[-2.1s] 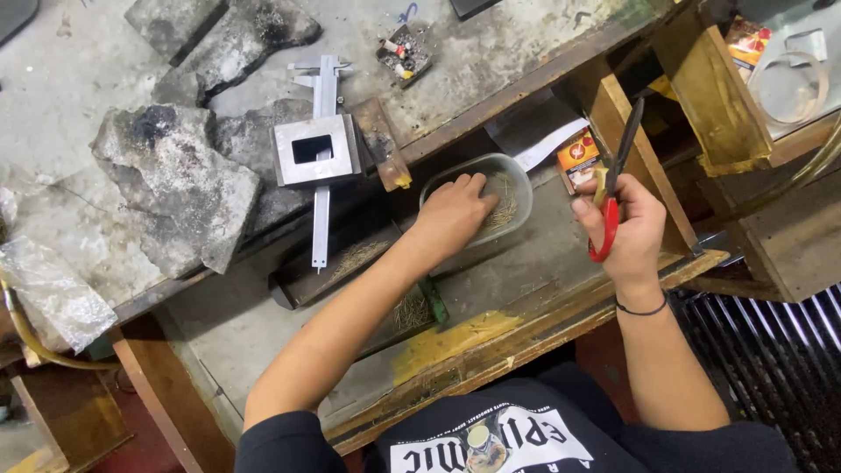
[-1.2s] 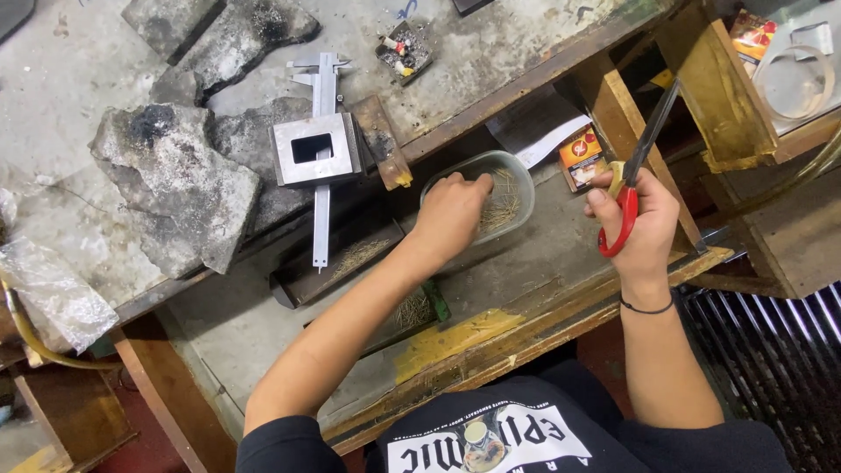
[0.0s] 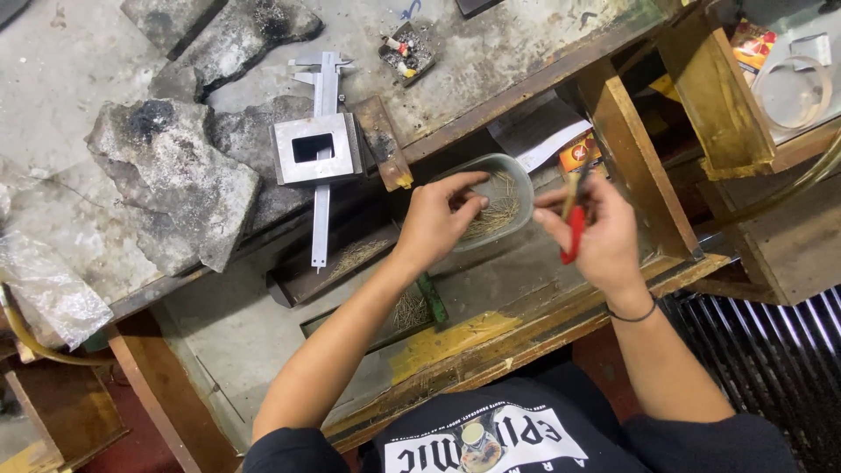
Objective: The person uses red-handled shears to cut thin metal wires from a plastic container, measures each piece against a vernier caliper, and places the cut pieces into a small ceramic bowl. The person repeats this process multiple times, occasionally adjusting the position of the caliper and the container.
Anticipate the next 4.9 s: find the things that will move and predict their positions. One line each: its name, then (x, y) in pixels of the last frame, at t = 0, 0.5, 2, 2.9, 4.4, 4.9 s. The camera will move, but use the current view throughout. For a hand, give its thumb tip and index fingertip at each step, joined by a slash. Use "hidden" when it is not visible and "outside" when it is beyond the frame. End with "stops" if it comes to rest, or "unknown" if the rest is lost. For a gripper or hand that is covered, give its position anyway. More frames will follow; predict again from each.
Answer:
red and yellow handled shears: (577, 208) (516, 193) (532, 211) (571, 190) (511, 216) (503, 225)
small bunch of thin metal wires: (481, 192) (484, 200) (506, 197) (536, 174) (491, 200) (491, 204)
left hand: (482, 199)/(484, 174) (481, 208)/(482, 179) (480, 199)/(482, 174) (460, 200)/(467, 195) (485, 202)/(490, 192) (489, 204)/(496, 198)
right hand: (532, 212)/(553, 195) (491, 208)/(501, 188) (492, 211)/(515, 196) (525, 184)/(557, 176) (502, 221)/(509, 201) (488, 220)/(496, 213)

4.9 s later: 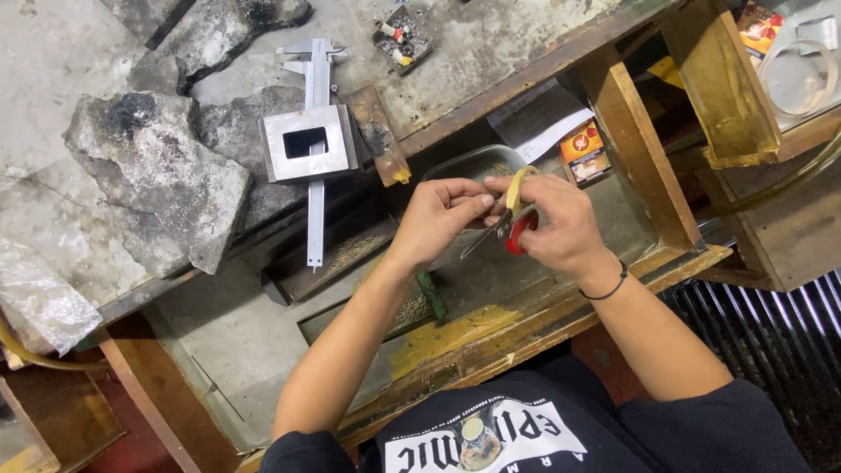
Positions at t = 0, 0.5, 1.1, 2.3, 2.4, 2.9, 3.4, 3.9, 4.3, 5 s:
red and yellow handled shears: (507, 222) (503, 230) (500, 233) (413, 275) (397, 285) (359, 269) (360, 258) (356, 268) (388, 276) (398, 275)
small bunch of thin metal wires: (494, 200) (495, 200) (493, 205) (388, 303) (377, 307) (346, 291) (335, 287) (337, 288) (328, 294) (330, 295)
left hand: (492, 200)/(498, 193) (495, 200)/(499, 194) (492, 206)/(498, 196) (384, 311)/(368, 272) (376, 315)/(360, 276) (351, 297)/(352, 298) (335, 294)/(337, 300) (345, 296)/(345, 304) (329, 300)/(327, 311) (331, 302)/(327, 313)
right hand: (492, 216)/(500, 209) (482, 220)/(497, 211) (480, 219)/(495, 212) (394, 306)/(400, 281) (380, 313)/(385, 287) (341, 286)/(340, 269) (337, 284)/(344, 263) (330, 289)/(339, 269) (386, 302)/(402, 283) (405, 297)/(413, 283)

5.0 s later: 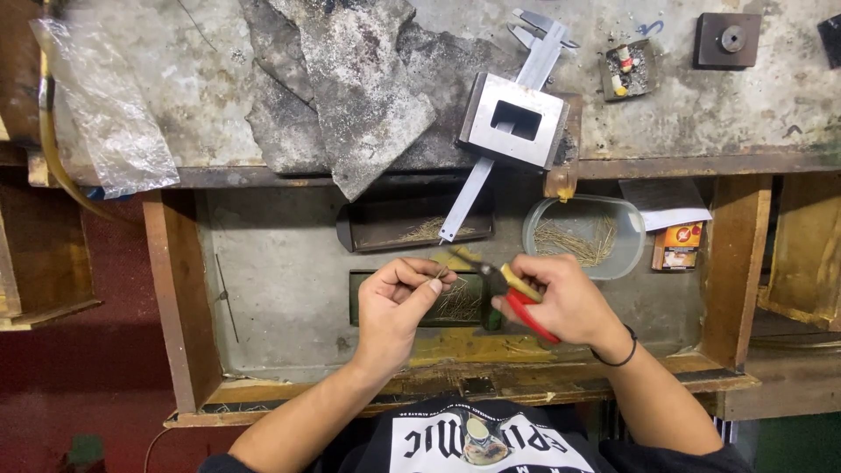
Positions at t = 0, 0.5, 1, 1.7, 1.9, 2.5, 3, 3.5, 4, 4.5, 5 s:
red and yellow handled shears: (502, 282) (503, 289) (493, 291) (516, 258) (517, 255) (523, 263) (530, 280) (572, 279) (616, 322) (569, 313) (582, 300)
small bunch of thin metal wires: (442, 275) (441, 271) (441, 278) (441, 250) (440, 249) (439, 247) (441, 246) (465, 265) (555, 278) hidden hidden
left hand: (440, 282)/(430, 291) (440, 280)/(428, 289) (440, 286)/(427, 294) (441, 262)/(435, 266) (441, 260)/(434, 263) (439, 257)/(432, 261) (441, 258)/(432, 262) (464, 274)/(453, 277) (559, 288)/(556, 279) (571, 259)/(582, 240) (430, 297)/(424, 296)
right hand: (500, 307)/(516, 298) (495, 319)/(512, 309) (503, 319)/(516, 306) (514, 277)/(532, 275) (517, 274)/(536, 273) (523, 284)/(543, 281) (531, 301)/(553, 296) (557, 297)/(573, 291) (637, 340)/(645, 324) (591, 332)/(601, 315) (596, 329)/(611, 310)

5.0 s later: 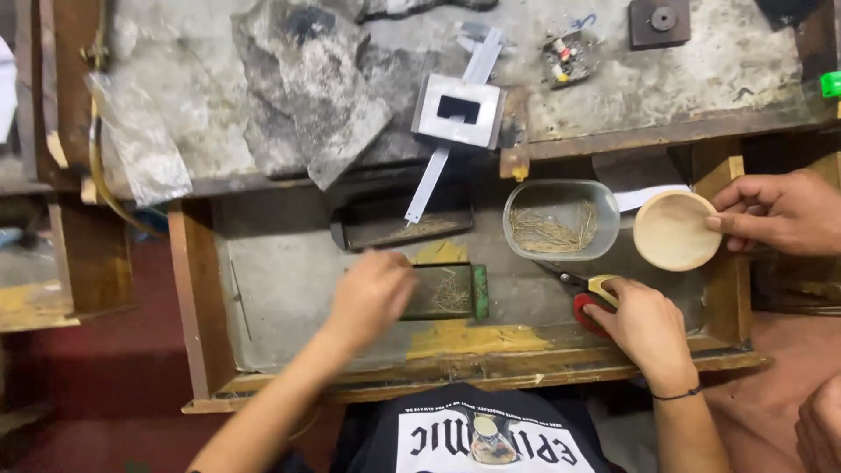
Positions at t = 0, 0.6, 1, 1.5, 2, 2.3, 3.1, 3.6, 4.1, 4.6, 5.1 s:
long dark metal tray: (402, 219) (407, 218) (411, 264) (516, 291) (557, 286) (525, 289) (314, 263) (311, 238) (314, 231) stops
small beige ceramic bowl: (677, 230) (677, 230) (677, 230) (678, 234) (640, 283) (577, 302) (373, 241) (374, 224) stops
left hand: (412, 278)/(407, 277) (386, 246)/(375, 204) (376, 291)/(369, 243) (462, 319)/(460, 254) (507, 315)/(504, 249) (476, 323)/(469, 258) (294, 299)/(264, 257) (296, 267)/(270, 224) (294, 257)/(278, 213) (286, 255)/(294, 211) (317, 255)/(327, 217)
right hand: (588, 309)/(604, 290) (575, 301)/(586, 284) (614, 307)/(624, 298) (700, 257)/(690, 268) (674, 298)/(681, 317) (610, 303)/(612, 317) (393, 235)/(392, 239) (388, 216)/(398, 221) (392, 216)/(400, 213) stops

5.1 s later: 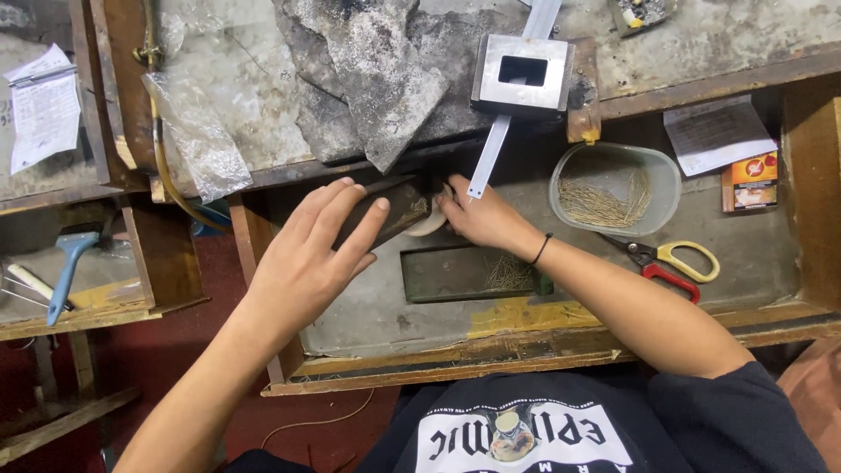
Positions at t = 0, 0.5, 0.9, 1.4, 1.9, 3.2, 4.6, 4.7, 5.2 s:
long dark metal tray: (380, 213) (392, 212) (412, 235) (446, 231) (445, 239) (448, 241) (328, 238) (367, 248) (450, 255)
left hand: (378, 243)/(388, 204) (411, 232)/(338, 167) (423, 243)/(425, 217) (462, 274)/(491, 264) (487, 294)/(499, 301) (499, 290)/(506, 296) (298, 259)/(250, 265) (369, 284)/(372, 253) (504, 321)/(511, 330)

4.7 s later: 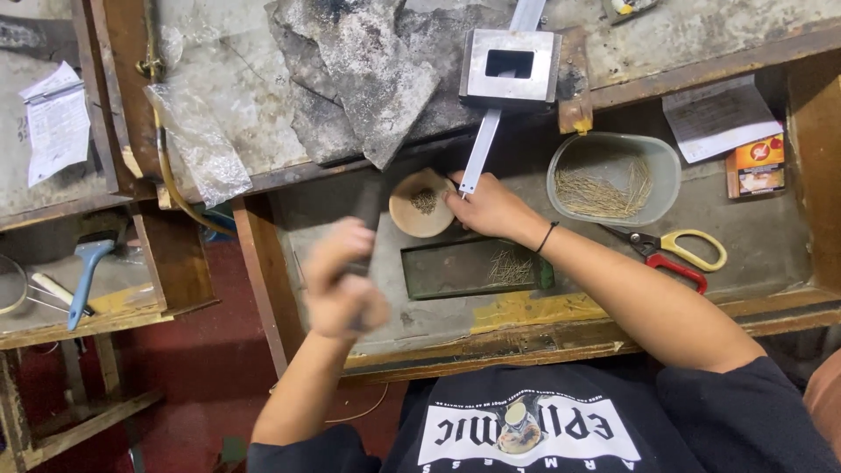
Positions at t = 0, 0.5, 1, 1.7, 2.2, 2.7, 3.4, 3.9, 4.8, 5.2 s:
long dark metal tray: (360, 244) (443, 248) (393, 255) (360, 263) (706, 289) outside (444, 298) (391, 280) (391, 258) (392, 256)
small beige ceramic bowl: (422, 204) (433, 198) (428, 205) (441, 205) (456, 234) (473, 247) (630, 253) outside hidden hidden
left hand: (363, 280)/(364, 249) (498, 313)/(505, 321) (377, 288)/(364, 301) (244, 274)/(248, 232) (596, 215)/(617, 168) (747, 213)/(772, 160) (333, 278)/(347, 229) (302, 278)/(309, 249) (299, 261)/(302, 230) (303, 256)/(305, 228)
right hand: (448, 196)/(448, 194) (452, 191)/(453, 199) (450, 193)/(453, 198) (473, 211)/(470, 215) (529, 230)/(527, 223) (578, 239)/(576, 240) (673, 261)/(654, 226) outside outside (586, 251)/(598, 208)

